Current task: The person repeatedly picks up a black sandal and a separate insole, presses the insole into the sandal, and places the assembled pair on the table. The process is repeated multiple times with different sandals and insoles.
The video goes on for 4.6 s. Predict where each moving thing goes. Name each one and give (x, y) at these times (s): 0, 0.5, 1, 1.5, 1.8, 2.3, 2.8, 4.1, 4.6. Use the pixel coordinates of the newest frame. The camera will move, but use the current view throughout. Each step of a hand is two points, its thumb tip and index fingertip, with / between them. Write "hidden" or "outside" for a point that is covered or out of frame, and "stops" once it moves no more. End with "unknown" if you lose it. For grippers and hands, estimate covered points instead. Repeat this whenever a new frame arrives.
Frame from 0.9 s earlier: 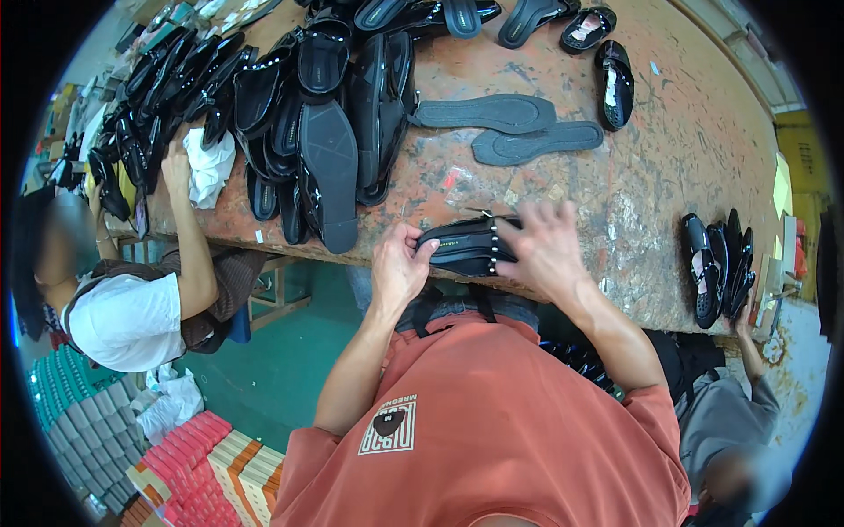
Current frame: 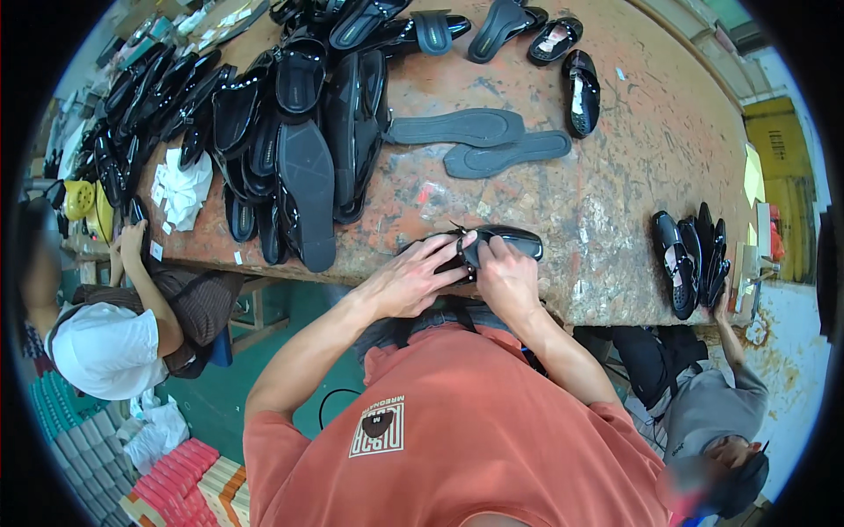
black studded sandal: (477, 250) (477, 255) (483, 251) (472, 235) (557, 254) (233, 85) (240, 90) stops
black studded sandal: (580, 92) (580, 92) (580, 92) (580, 92) (580, 92) (580, 92) (569, 87) (447, 258) (438, 260)
dark gray insole: (508, 154) (508, 154) (508, 154) (508, 154) (508, 154) (498, 155) (561, 253) (478, 260) (423, 263)
left hand: (433, 291)/(464, 271) (417, 303)/(460, 273) (458, 295)/(491, 259) (439, 256)/(455, 200) (529, 265)/(584, 212) (268, 132)/(237, 127) (561, 113)/(548, 101) (377, 259)/(368, 237) (381, 278)/(379, 255)
right hand: (485, 268)/(482, 250) (495, 280)/(495, 241) (503, 275)/(513, 213) (508, 280)/(506, 258) (535, 293)/(533, 269) (529, 165)/(519, 139) (565, 286)/(568, 262) (500, 275)/(497, 257) (460, 270)/(450, 258)

